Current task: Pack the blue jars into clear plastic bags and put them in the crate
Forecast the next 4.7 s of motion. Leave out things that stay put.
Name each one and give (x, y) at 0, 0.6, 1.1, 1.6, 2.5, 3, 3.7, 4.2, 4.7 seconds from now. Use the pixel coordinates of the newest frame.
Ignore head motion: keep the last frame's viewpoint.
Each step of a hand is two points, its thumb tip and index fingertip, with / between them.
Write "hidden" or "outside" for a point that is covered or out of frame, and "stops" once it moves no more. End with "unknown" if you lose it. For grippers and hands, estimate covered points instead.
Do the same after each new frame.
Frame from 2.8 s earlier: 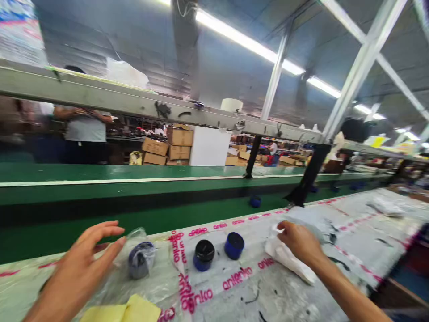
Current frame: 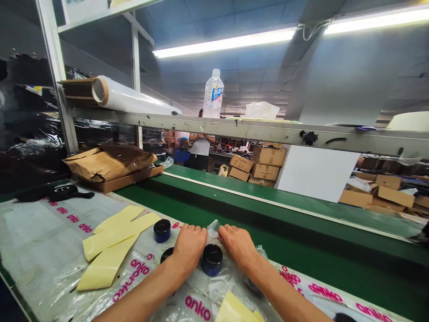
clear plastic bag: (213, 232) (214, 241) (213, 249) (213, 251) (222, 249) stops
clear plastic bag: hidden hidden hidden hidden hidden outside outside (307, 292) (215, 258)
left hand: (197, 236)/(202, 237) (197, 254)/(200, 263) (203, 267)/(202, 263) (207, 271)/(204, 263) (211, 233)/(204, 237) unknown
right hand: (221, 236)/(221, 237) (228, 262)/(227, 264) (229, 263)/(229, 262) (216, 281)/(220, 269) (257, 231)/(252, 234) outside outside (338, 275)/(315, 293) (225, 241)/(231, 252)

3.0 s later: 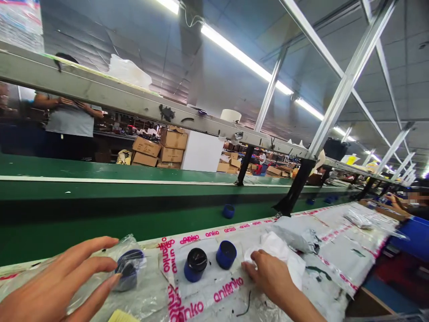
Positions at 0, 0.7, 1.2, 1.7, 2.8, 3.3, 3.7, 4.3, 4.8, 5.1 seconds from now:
clear plastic bag: (258, 258) (267, 245) (138, 283) outside hidden hidden hidden outside outside outside
right hand: (250, 258)/(254, 264) (276, 237)/(273, 246) (165, 247)/(148, 276) outside/(31, 304) unknown

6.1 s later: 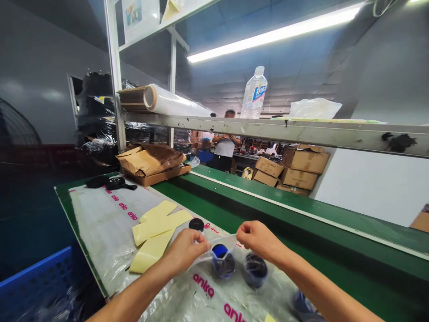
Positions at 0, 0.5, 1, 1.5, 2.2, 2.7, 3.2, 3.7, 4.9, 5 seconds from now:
blue jar with black lid: (223, 260) (224, 271) (227, 265) (229, 273) (231, 264) (227, 264) (222, 265) hidden (224, 265) (224, 265)
clear plastic bag: (222, 251) (215, 264) (221, 259) (222, 268) (228, 261) (226, 263) (220, 266) hidden (226, 267) (226, 267)
small bunch of clear plastic bags: (186, 247) (194, 253) (202, 260) (202, 278) hidden hidden hidden (184, 249) (174, 251) (173, 254)
left hand: (210, 243)/(206, 250) (215, 237)/(207, 247) (212, 237)/(212, 250) (217, 248)/(217, 259) (235, 279)/(225, 257) (230, 276)/(232, 256) (224, 283)/(214, 253) (173, 245)/(188, 236) (152, 256)/(170, 241) (153, 257)/(171, 240)
right hand: (241, 238)/(242, 242) (216, 286)/(221, 263) (235, 245)/(232, 250) (219, 293)/(226, 278) (239, 245)/(235, 247) (228, 260)/(221, 261) (241, 249)/(235, 248) (188, 263)/(189, 251) (178, 270)/(171, 267) (178, 268)/(171, 271)

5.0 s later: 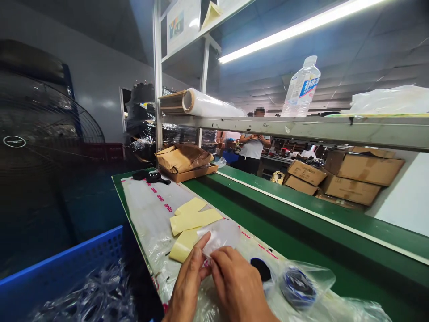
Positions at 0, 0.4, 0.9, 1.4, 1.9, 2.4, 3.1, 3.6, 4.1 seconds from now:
blue jar with black lid: (228, 228) (228, 228) (228, 228) (228, 228) (228, 228) (228, 228) (227, 231) (228, 227) (230, 214)
clear plastic bag: (219, 241) (212, 254) (211, 244) (210, 249) (223, 202) (225, 212) (226, 221) (227, 223) (231, 213)
small bunch of clear plastic bags: (210, 249) (206, 263) (196, 258) (200, 272) hidden hidden (192, 222) (192, 223) (204, 228)
left hand: (196, 247)/(207, 235) (201, 239)/(201, 231) (192, 235)/(198, 235) (221, 222)/(217, 231) (214, 205)/(214, 209) (219, 218)/(217, 218) (214, 230)/(215, 234) (214, 232)/(215, 235) (223, 210)/(218, 214)
right hand: (214, 263)/(208, 265) (204, 260)/(211, 270) (226, 228)/(227, 239) (220, 229)/(225, 234) (233, 204)/(231, 202) (237, 217)/(235, 217) (242, 232)/(241, 234) (239, 236)/(240, 240) (245, 209)/(244, 214)

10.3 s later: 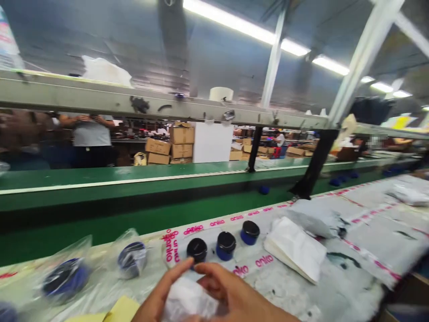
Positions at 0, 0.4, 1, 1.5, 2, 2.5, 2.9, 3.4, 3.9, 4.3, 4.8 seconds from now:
small bunch of clear plastic bags: (188, 301) (262, 278) (320, 295) (320, 288) (325, 294) (326, 291) (337, 308) (350, 313) hidden hidden hidden
stack of whitish plastic bags: (296, 248) (296, 248) (304, 239) (304, 233) (303, 237) (300, 224) (297, 251) (289, 254) stops
yellow sticker sheet: (87, 318) (87, 318) (87, 318) (87, 318) (87, 318) (87, 318) (87, 318) (87, 318) (87, 318) outside outside
right hand: outside/(195, 273) (277, 281)/(267, 263) (347, 306)/(325, 282) (333, 282)/(325, 270) (330, 273)/(324, 267) (328, 266)/(319, 257) (328, 276)/(321, 265) (340, 295)/(330, 279) outside outside outside/(139, 306)

